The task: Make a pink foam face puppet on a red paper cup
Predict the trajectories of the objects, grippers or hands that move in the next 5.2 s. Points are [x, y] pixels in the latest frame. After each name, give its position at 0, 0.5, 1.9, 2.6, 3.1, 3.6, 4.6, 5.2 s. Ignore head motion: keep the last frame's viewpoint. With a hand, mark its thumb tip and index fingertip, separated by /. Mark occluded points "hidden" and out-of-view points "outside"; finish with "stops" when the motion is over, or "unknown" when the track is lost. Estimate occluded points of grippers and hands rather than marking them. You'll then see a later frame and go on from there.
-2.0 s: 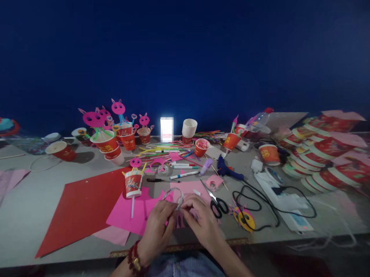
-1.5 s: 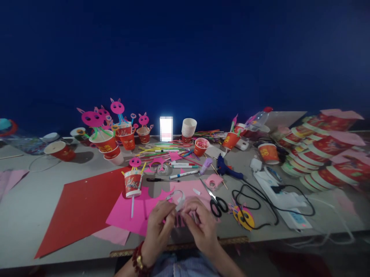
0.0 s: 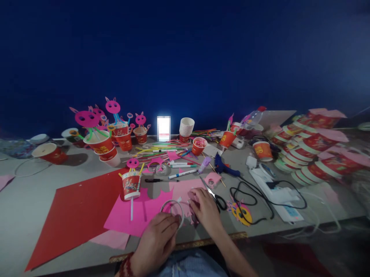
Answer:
thin roll of white tape: [172, 213] [110, 192] [107, 201] stops
small pink paw cutout with blue heart: hidden [190, 202] [179, 213] [177, 211] [175, 212] [177, 213] stops
left hand: [172, 231]/[185, 224] [118, 205]/[120, 199] [177, 211]/[176, 219] [175, 212]/[174, 219] [171, 215]/[174, 220] [174, 215]/[176, 222] [175, 209]/[175, 219] [179, 213]/[176, 218]
right hand: [193, 200]/[189, 195] [194, 203]/[191, 203] [182, 210]/[186, 218] [181, 209]/[183, 213] [181, 213]/[177, 216] [183, 212]/[182, 218] [184, 209]/[183, 212] [182, 208]/[184, 212]

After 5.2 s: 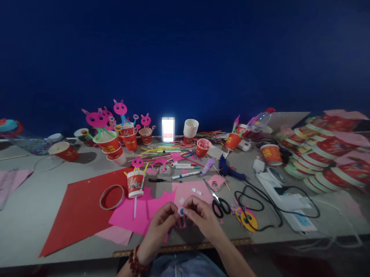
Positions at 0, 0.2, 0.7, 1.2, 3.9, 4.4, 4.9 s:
red cup puppet with pink face and yellow straws: [135, 184] [135, 184] [135, 184] [135, 184] hidden [167, 207] [167, 208]
small pink paw cutout with blue heart: [181, 212] [182, 213] [178, 206] [181, 201] [194, 185] stops
left hand: [180, 213]/[177, 218] [180, 212]/[179, 216] [176, 205]/[173, 209] [135, 186]/[122, 177] unknown
right hand: [183, 208]/[185, 213] [185, 211]/[186, 214] [181, 209]/[184, 213] [184, 202]/[187, 206] [190, 185]/[193, 190] [191, 183]/[194, 191] [189, 186]/[193, 191]

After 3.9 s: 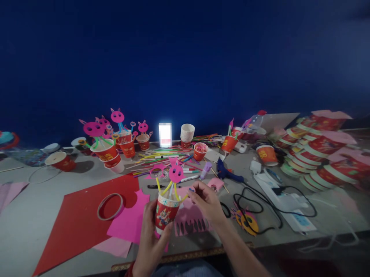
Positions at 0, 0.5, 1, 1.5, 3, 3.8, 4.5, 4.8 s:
red cup puppet with pink face and yellow straws: hidden [166, 214] [166, 214] [166, 215] [130, 207] [128, 204] stops
small pink paw cutout with blue heart: [192, 190] [191, 191] [192, 191] [191, 190] [148, 182] [144, 180] stops
small pink paw cutout with blue heart: hidden hidden hidden hidden [182, 206] [177, 212] stops
right hand: [188, 190]/[192, 195] [189, 188]/[192, 196] [187, 191]/[191, 196] [188, 190]/[191, 195] [188, 207]/[182, 205] [177, 212]/[182, 209] [185, 212]/[185, 209] [185, 215]/[181, 215]

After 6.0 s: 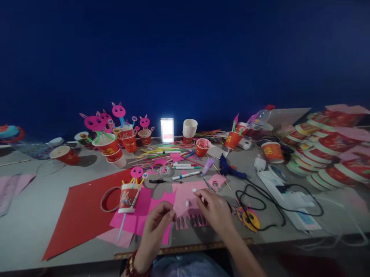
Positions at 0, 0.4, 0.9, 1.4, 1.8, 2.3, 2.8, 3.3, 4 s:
right hand: [199, 197]/[194, 196] [182, 208]/[182, 205] [184, 210]/[182, 206] [185, 210]/[179, 210] [188, 214]/[178, 207] [182, 213]/[180, 215] [182, 210]/[184, 213] [181, 207]/[183, 211] [177, 208]/[179, 212]

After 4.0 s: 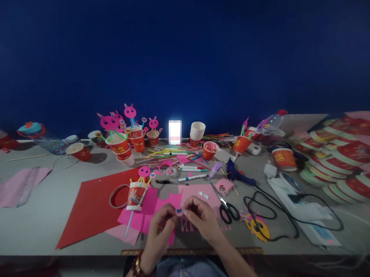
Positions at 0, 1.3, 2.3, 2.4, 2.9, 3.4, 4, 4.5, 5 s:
red cup puppet with pink face and yellow straws: [136, 195] [174, 210] [186, 215] [186, 215] [187, 215] [186, 215] [186, 216] [186, 215] [184, 213]
small pink paw cutout with blue heart: [153, 175] [202, 196] hidden hidden hidden hidden hidden hidden hidden
small pink paw cutout with blue heart: [179, 211] [204, 187] [181, 183] [181, 183] [180, 183] [180, 182] [181, 183] [180, 183] hidden
left hand: [178, 214]/[177, 222] [174, 213]/[164, 190] [190, 222]/[181, 193] [190, 222]/[181, 193] [189, 221]/[181, 193] [189, 221]/[181, 193] [188, 223]/[180, 195] [187, 221]/[180, 194] [181, 220]/[183, 198]
right hand: [184, 209]/[186, 213] [210, 188]/[211, 191] [187, 184]/[187, 187] [187, 184]/[187, 187] [186, 183]/[187, 188] [185, 183]/[186, 186] [183, 185]/[185, 186] [189, 184]/[188, 183] [194, 196]/[189, 194]

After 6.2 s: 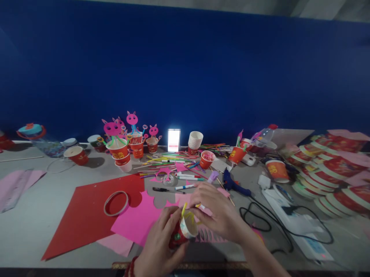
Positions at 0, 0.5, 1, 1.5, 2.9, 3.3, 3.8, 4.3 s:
red cup puppet with pink face and yellow straws: [183, 229] [184, 229] [184, 230] [184, 233] [186, 233] [179, 226] [174, 222] [172, 217]
small pink paw cutout with blue heart: hidden hidden hidden hidden hidden [209, 221] [203, 206] [197, 204]
small pink paw cutout with blue heart: hidden hidden hidden hidden hidden [173, 195] [164, 188] [163, 184]
left hand: [180, 241]/[185, 211] [180, 242]/[185, 212] [179, 241]/[184, 212] [179, 244]/[186, 213] [178, 245]/[187, 213] [177, 236]/[172, 206] [175, 227]/[166, 199] [168, 219]/[161, 197]
right hand: [193, 206]/[189, 209] [191, 204]/[188, 207] [189, 203]/[186, 200] [186, 211]/[190, 211] [187, 213]/[190, 211] [217, 180]/[209, 174] [202, 207]/[202, 211] [188, 220]/[191, 207]

